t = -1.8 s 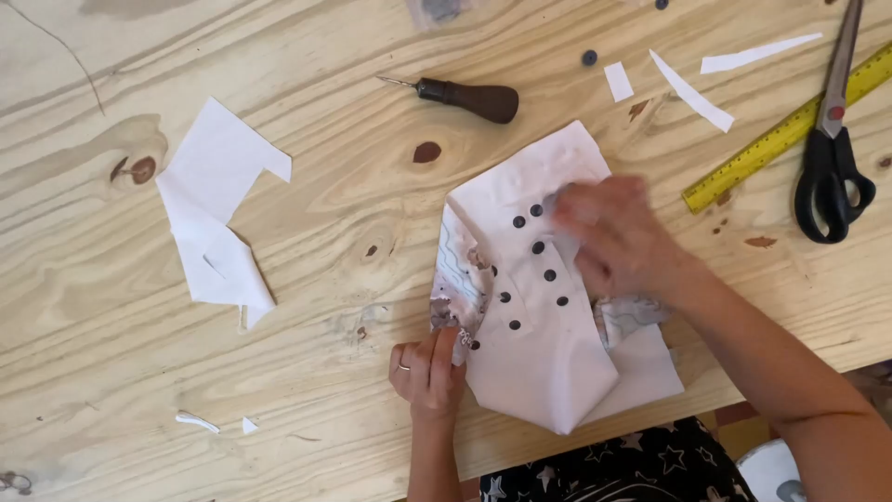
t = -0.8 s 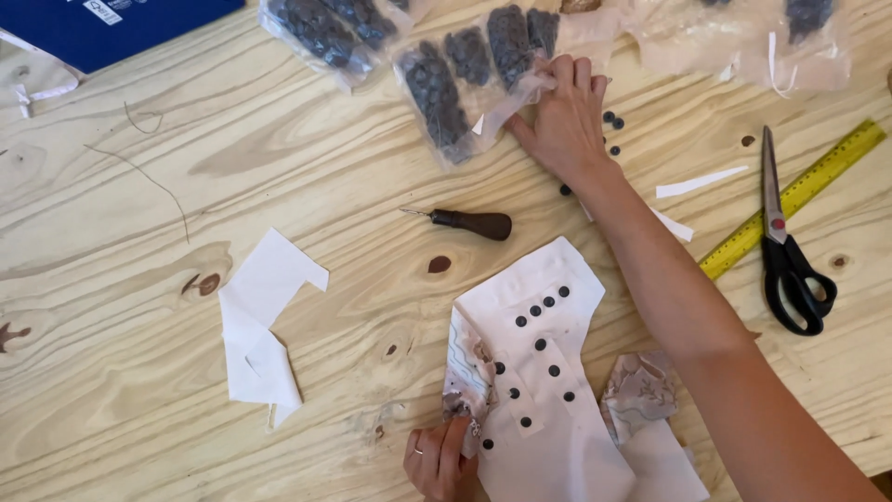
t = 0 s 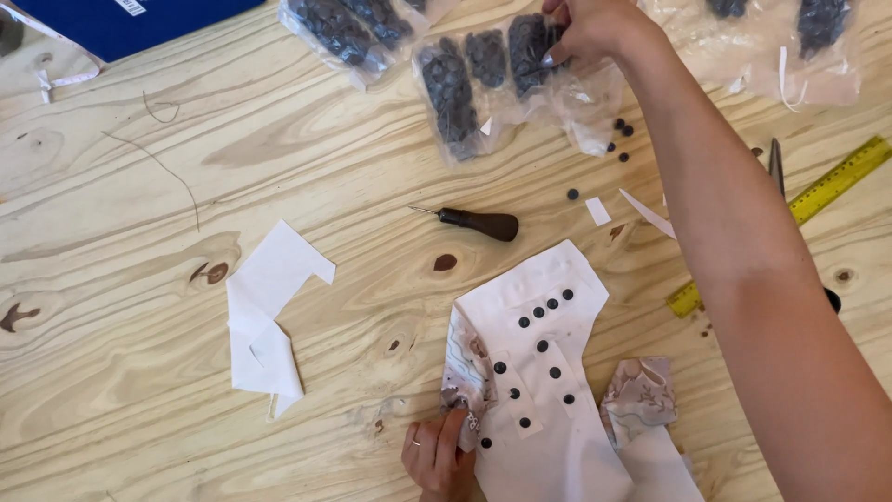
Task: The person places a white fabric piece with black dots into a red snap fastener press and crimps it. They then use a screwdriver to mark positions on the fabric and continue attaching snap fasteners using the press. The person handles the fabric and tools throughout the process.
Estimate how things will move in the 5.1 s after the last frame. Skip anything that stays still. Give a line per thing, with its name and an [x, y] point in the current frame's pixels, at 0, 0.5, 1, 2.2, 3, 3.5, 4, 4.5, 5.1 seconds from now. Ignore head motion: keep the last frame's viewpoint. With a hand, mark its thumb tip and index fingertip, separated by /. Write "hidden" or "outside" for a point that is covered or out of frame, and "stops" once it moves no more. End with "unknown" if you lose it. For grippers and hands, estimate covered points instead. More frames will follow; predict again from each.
white fabric piece with black snaps and patterned side: [537, 383] [536, 377] [535, 374] [537, 377] [565, 470] outside hidden hidden hidden
small black snap fastener: hidden hidden hidden hidden [599, 262] outside outside hidden hidden
left hand: [464, 416]/[463, 411] [452, 414]/[462, 401] [448, 414]/[462, 398] [456, 411]/[462, 399] [492, 488]/[494, 479] outside unknown

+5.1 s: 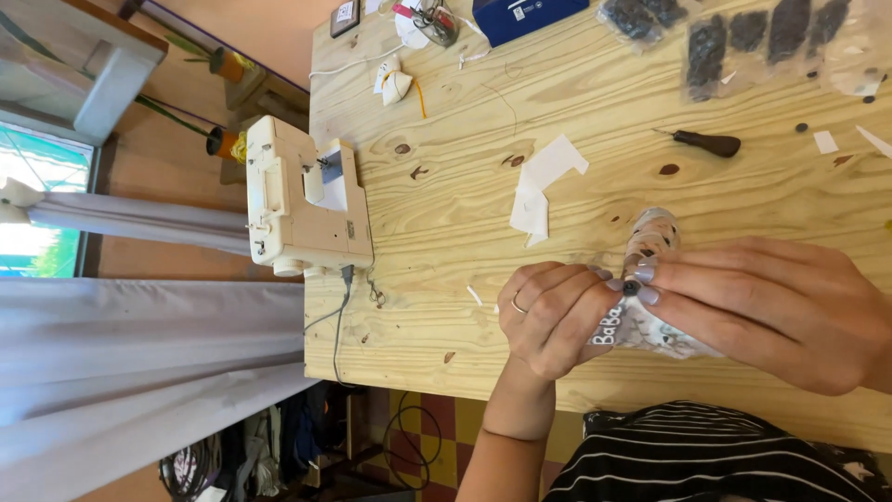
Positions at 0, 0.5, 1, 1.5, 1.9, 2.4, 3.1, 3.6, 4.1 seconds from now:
white fabric piece with black snaps and patterned side: [649, 300] [635, 295] [719, 284] outside outside outside outside outside outside
small black snap fastener: [630, 289] [635, 300] outside outside outside outside hidden hidden hidden
left hand: [618, 312]/[616, 287] [598, 311]/[620, 301] [694, 366]/[687, 348] outside outside outside outside outside outside
right hand: [691, 325]/[650, 298] [679, 334]/[646, 312] [728, 381]/[731, 365] outside outside outside outside outside outside

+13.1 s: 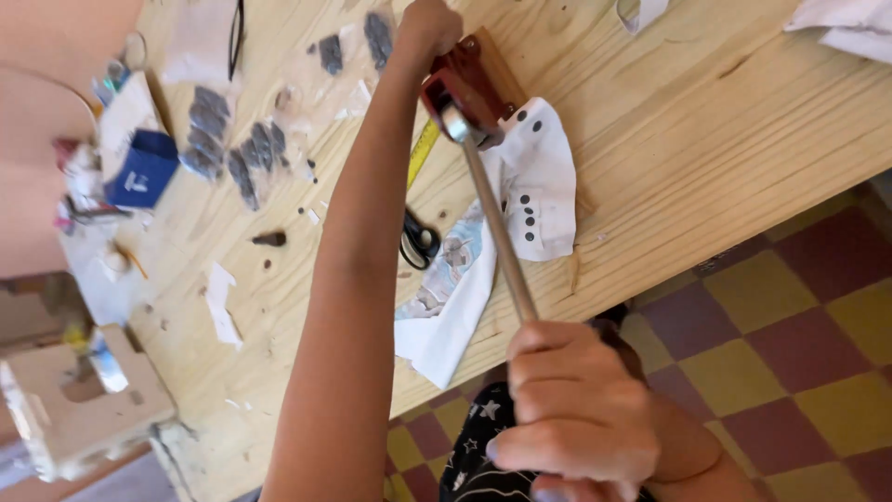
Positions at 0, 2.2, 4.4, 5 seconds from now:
white fabric piece with black snaps and patterned side: [502, 223] [502, 223] [405, 268] outside
red snap press with metal lever: [463, 98] [450, 120] hidden [524, 48]
left hand: [443, 30]/[439, 39] [408, 47]/[423, 56] [511, 180]/[498, 191] outside

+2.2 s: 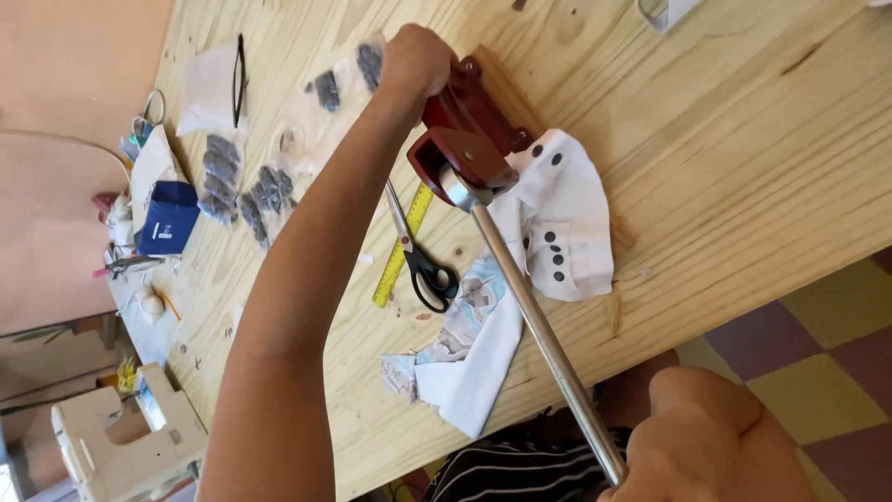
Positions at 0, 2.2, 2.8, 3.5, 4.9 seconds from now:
white fabric piece with black snaps and patterned side: [509, 265] [440, 307] outside outside [245, 411]
red snap press with metal lever: [467, 132] hidden [538, 52] [538, 52] hidden
left hand: [412, 68]/[429, 75] [536, 201]/[522, 215] outside outside [275, 406]/[268, 403]

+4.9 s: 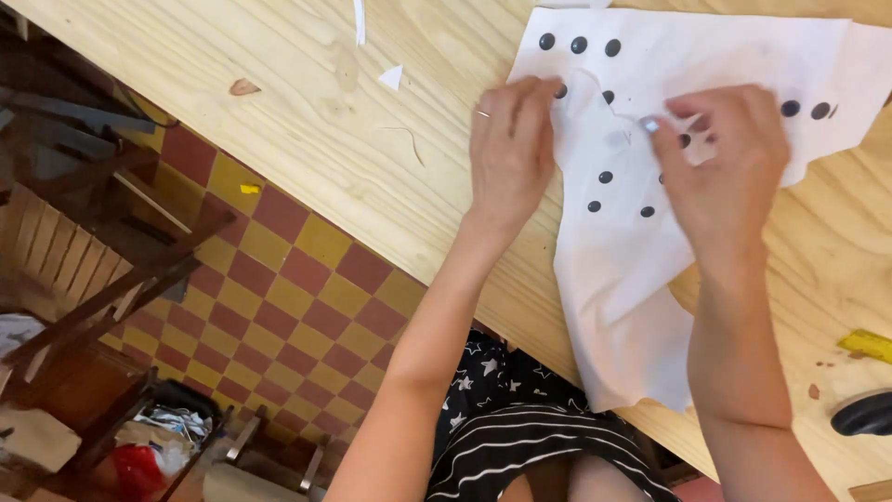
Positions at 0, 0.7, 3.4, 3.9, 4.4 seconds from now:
white fabric piece with black snaps and patterned side: [648, 181] [637, 193] [664, 192] [654, 202] [654, 202]
small white fabric patch: [580, 100] [565, 65] [574, 90] hidden hidden
left hand: [543, 102]/[550, 80] [564, 85]/[556, 92] [569, 96]/[573, 96] [663, 185]/[629, 107] [608, 179]/[589, 116]
right hand: [665, 110]/[682, 104] [666, 82]/[684, 67] [815, 203]/[813, 244] unknown

